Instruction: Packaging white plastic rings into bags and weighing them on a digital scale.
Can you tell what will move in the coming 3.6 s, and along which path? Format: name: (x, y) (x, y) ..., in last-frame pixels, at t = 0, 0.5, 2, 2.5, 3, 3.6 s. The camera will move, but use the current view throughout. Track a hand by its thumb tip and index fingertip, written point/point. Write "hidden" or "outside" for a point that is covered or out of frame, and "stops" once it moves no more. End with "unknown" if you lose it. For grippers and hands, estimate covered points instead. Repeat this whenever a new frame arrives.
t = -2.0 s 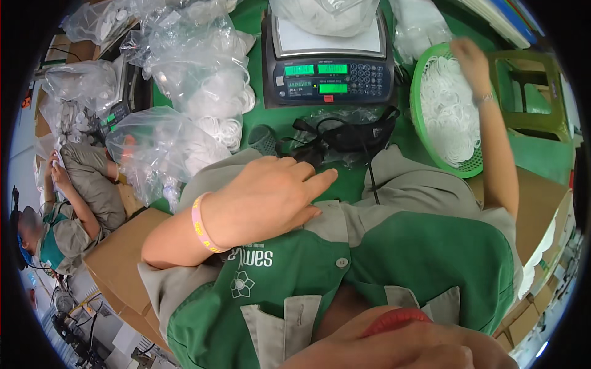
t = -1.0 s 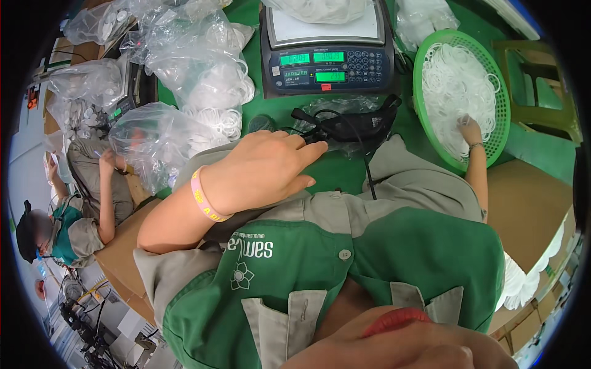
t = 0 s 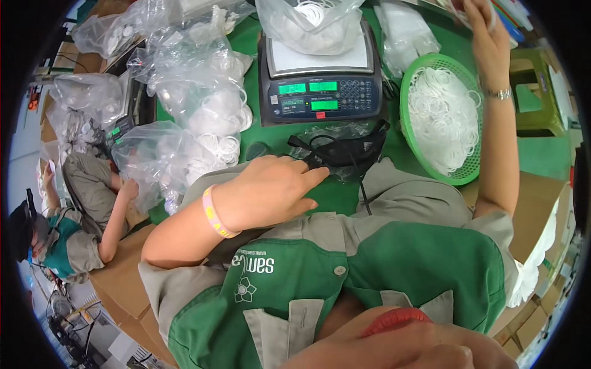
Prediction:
clear plastic bag filled with white rings: (312, 23) (312, 23) (320, 33) hidden hidden (161, 173)
left hand: (306, 203)/(321, 170) (306, 206)/(321, 171) outside unknown
right hand: (462, 4)/outside (425, 20)/(414, 3) (487, 109)/(474, 99) (477, 99)/(462, 90) (487, 101)/(473, 89) (483, 157)/(478, 152)

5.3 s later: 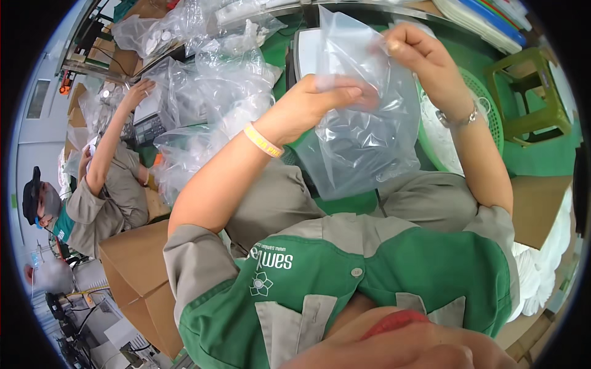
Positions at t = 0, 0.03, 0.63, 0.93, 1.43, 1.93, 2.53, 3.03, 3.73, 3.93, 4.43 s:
clear plastic bag: (362, 115) (356, 115) (280, 113) (267, 128) (310, 86) (355, 141) (355, 130) (340, 145) (334, 132) (339, 128) (341, 134)
bunch of white plastic rings: hidden hidden hidden hidden hidden hidden hidden hidden (430, 111) (430, 111) (426, 126)
left hand: (356, 98)/(359, 52) (348, 90)/(361, 65) (182, 73)/(197, 60) (197, 82)/(228, 70) (210, 65)/(208, 51) (335, 90)/(332, 93) (308, 91)/(321, 60) (274, 92)/(285, 94) (279, 72)/(292, 62) (286, 74)/(303, 65) (283, 79)/(304, 68)
right hand: (404, 37)/(389, 40) (409, 27)/(390, 26) (353, 88)/(334, 104) (329, 120)/(314, 134) (416, 42)/(411, 46) (352, 95)/(368, 102) (392, 68)/(407, 69) (394, 126)/(383, 125) (426, 125)/(424, 105) (433, 118)/(430, 102) (428, 137)/(428, 119)

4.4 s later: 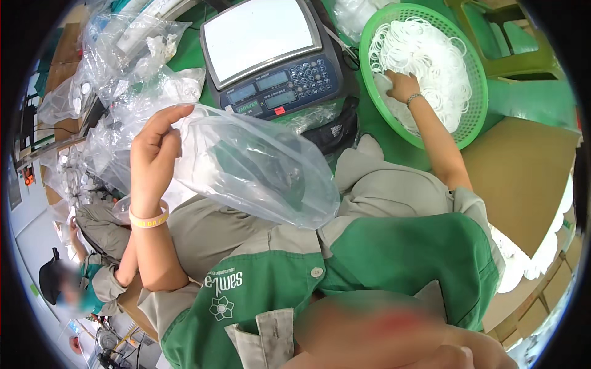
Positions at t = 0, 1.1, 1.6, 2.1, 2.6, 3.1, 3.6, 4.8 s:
clear plastic bag: (259, 168) (268, 188) (248, 201) (251, 203) (255, 209) (249, 173) (263, 164) (269, 182)
bunch of white plastic rings: (386, 84) (421, 24) (276, 175) (226, 238) (221, 221) (215, 200) (213, 197) hidden
left hand: (170, 137)/(186, 110) (240, 136)/(240, 99) (237, 163)/(244, 117) (231, 174)/(250, 141) (268, 191)/(280, 177) (314, 212)/(322, 201) (300, 208)/(331, 182) (266, 205)/(299, 172)
right hand: (391, 94)/(388, 72) (440, 27)/(420, 26) (274, 143)/(268, 132) (279, 140)/(275, 135) (434, 100)/(434, 73) (422, 114)/(426, 93) (426, 111)/(437, 82) (403, 106)/(401, 97)

